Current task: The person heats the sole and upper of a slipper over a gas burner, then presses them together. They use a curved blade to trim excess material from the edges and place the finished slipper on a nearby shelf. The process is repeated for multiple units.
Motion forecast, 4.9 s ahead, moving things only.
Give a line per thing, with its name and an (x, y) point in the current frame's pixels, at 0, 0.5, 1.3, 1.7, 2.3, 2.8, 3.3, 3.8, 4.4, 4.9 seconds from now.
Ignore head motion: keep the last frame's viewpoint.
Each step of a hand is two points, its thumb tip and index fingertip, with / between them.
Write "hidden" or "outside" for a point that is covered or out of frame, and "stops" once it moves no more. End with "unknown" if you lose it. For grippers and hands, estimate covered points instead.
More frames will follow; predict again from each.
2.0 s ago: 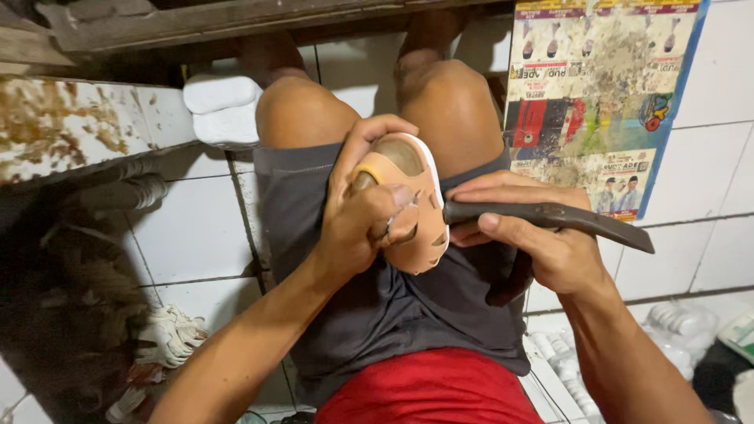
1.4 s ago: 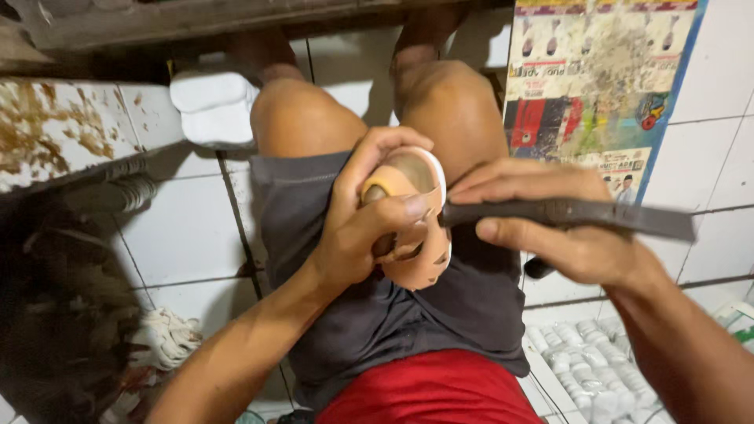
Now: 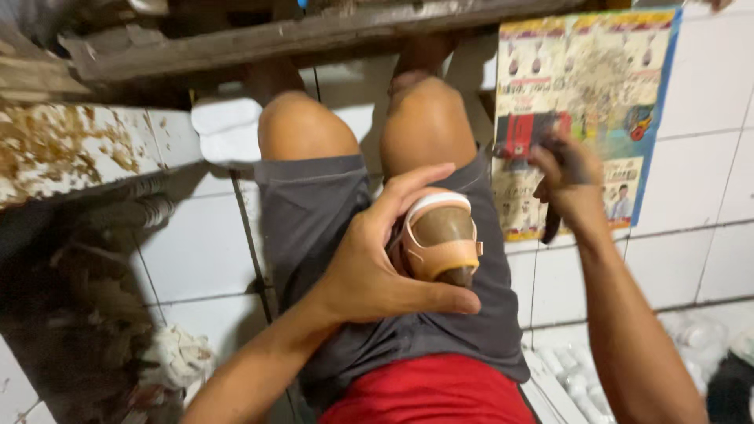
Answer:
black cobbler's hammer: (558, 177) (543, 185) stops
tan sandal with white sole on a last: (439, 239) (471, 235) (481, 295) (469, 310) (424, 194) (410, 145) (422, 175) (438, 355) (387, 238) (425, 256)
left hand: (470, 309)/(454, 168) (510, 293)/(477, 168) (517, 355)/(505, 263) (510, 367)/(499, 266) (429, 179)/(447, 151) (419, 172)/(426, 101) (421, 190)/(418, 141) (340, 369)/(474, 256) (387, 288)/(332, 181) (448, 288)/(397, 208)
right hand: (533, 152)/(540, 133) (482, 277)/(525, 212) (480, 355)/(484, 222) (476, 371)/(479, 240) (440, 253)/(444, 249) (419, 144)/(426, 81) (441, 180)/(428, 127) (497, 275)/(454, 207) (452, 272)/(415, 205) (454, 323)/(448, 202)

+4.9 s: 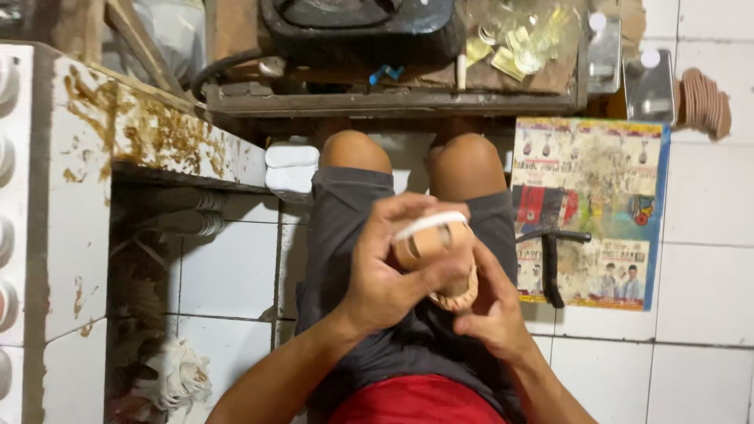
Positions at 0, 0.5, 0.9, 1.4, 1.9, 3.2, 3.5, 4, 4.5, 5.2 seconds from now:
tan sandal with white sole on a last: (438, 257) (454, 268) (441, 265) (458, 261) (466, 257) (497, 311) (526, 286) (639, 261) (638, 261) (517, 152)
left hand: (453, 267)/(423, 202) (475, 285)/(429, 238) (461, 259)/(419, 230) (408, 218)/(454, 188) (433, 251)/(457, 201) (465, 317)/(460, 265) (450, 308)/(438, 210) (414, 264)/(421, 224) (421, 262)/(431, 228) (534, 233)/(479, 121)
right hand: (456, 325)/(463, 233) (473, 342)/(461, 263) (473, 338)/(456, 260) (505, 327)/(449, 260) (491, 330)/(479, 250) (529, 370)/(542, 266) (559, 319)/(576, 254) (657, 256)/(652, 260) (638, 264)/(683, 266) (518, 213)/(534, 183)

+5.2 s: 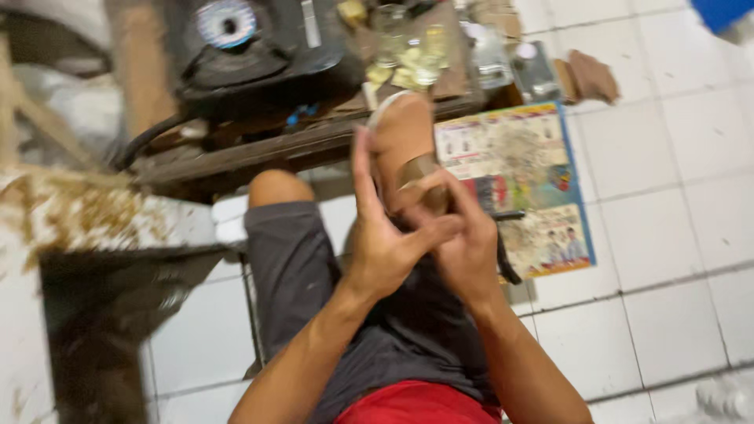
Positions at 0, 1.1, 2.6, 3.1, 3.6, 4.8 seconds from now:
tan sandal with white sole on a last: (406, 155) (343, 225) outside outside hidden hidden
tan sandal upper on a last: hidden hidden outside (315, 314) (355, 154) (418, 95)
left hand: (436, 220)/(359, 137) (347, 268)/(302, 189) outside outside (178, 302)/(165, 287) (248, 250)/(254, 242)
right hand: (428, 207)/(437, 179) (395, 239)/(360, 211) outside (294, 261)/(289, 290) (377, 115)/(323, 133) (452, 69)/(403, 70)

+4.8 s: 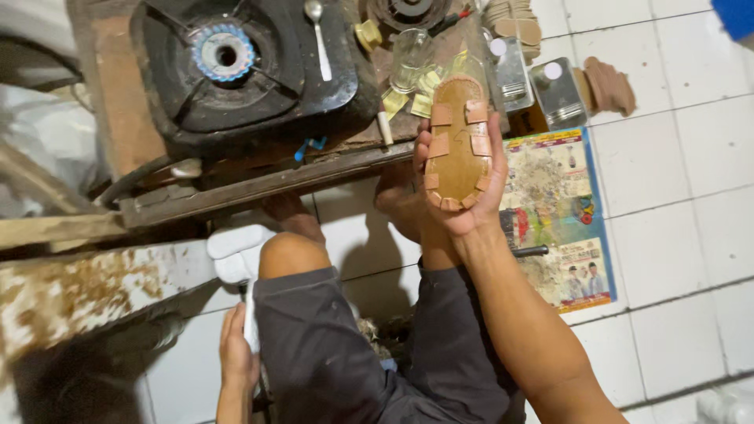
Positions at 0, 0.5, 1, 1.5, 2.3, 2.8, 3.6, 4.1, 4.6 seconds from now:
tan sandal upper on a last: (458, 144) (429, 145) (420, 148) (413, 152) (196, 9) (209, 29) (231, 63) (413, 264) (360, 309)
white rubber sole: (251, 318) (142, 11) (154, 6) outside (82, 81) (302, 252) (282, 221) (316, 271) (318, 290)
left hand: (251, 298)/(257, 286) (174, 31)/outside outside outside (152, 95)/(59, 54) (289, 242)/(299, 222) (224, 208)/(263, 168) (251, 264)/(290, 205) (290, 316)/(311, 252)
right hand: (501, 116)/(441, 115) (474, 109)/(423, 103) (462, 110)/(407, 109) (448, 120)/(399, 119) outside unknown

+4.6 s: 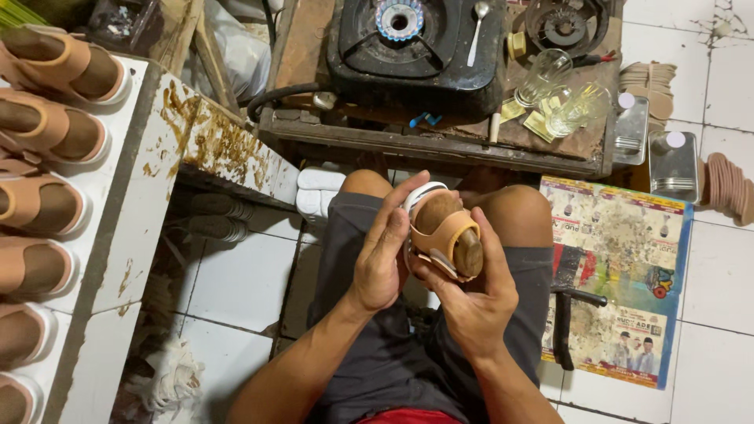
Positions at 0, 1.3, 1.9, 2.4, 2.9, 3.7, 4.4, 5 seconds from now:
tan sandal upper on a last: (445, 233) (426, 297) (419, 305) (421, 309) (431, 307) (452, 366) outside outside
white rubber sole: (421, 203) (408, 259) (405, 266) (406, 269) (410, 271) (441, 317) (449, 379) (438, 371)
left hand: (396, 208)/(425, 175) (378, 274)/(413, 241) (371, 285)/(405, 253) (373, 288)/(409, 258) (380, 289)/(413, 259) (412, 303)/(448, 304) (430, 376)/(463, 364) (410, 383)/(433, 376)
right hand: (419, 267)/(476, 212) (398, 322)/(453, 278) (393, 331)/(446, 288) (396, 335)/(448, 290) (405, 333)/(456, 284) (458, 369)/(462, 345) outside/(483, 378) (444, 423)/(462, 374)

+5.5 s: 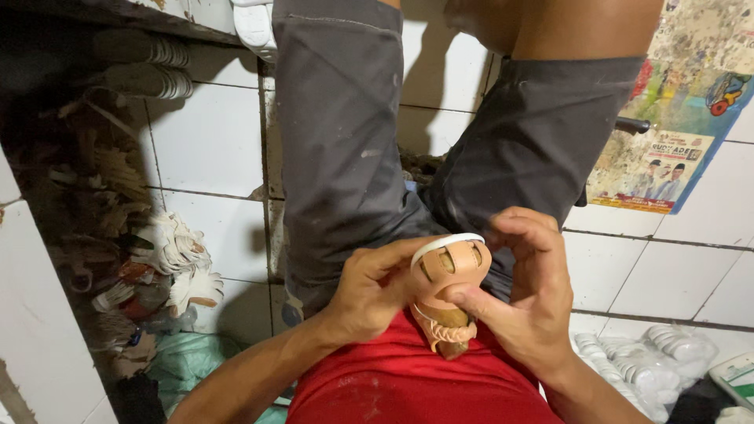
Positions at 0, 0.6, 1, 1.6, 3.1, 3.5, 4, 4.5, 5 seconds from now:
black cobbler's hammer: (622, 127) (622, 127) (622, 127) (622, 127) (622, 127) (622, 127) (610, 119) (644, 113) (609, 118)
tan sandal upper on a last: (449, 291) (421, 201) (418, 175) outside (463, 164) (462, 153) (504, 226) (461, 112) (454, 100)
white rubber sole: (444, 243) (469, 172) (469, 148) outside (509, 132) (515, 129) (521, 161) (501, 107) (499, 98)
left hand: (426, 278)/(445, 244) (424, 178)/(426, 132) (423, 146)/(427, 103) (513, 35)/outside (455, 160)/(488, 66) (459, 160)/(480, 66) (540, 260)/(539, 180) (456, 78)/(480, 24) (449, 71)/(483, 32)
right hand: (449, 290)/(495, 222) (486, 246)/(516, 166) (481, 226)/(502, 141) (546, 28)/outside (518, 158)/(535, 92) (521, 158)/(534, 93) (575, 120)/(633, 69) (615, 86)/(567, 66) (536, 123)/(518, 96)

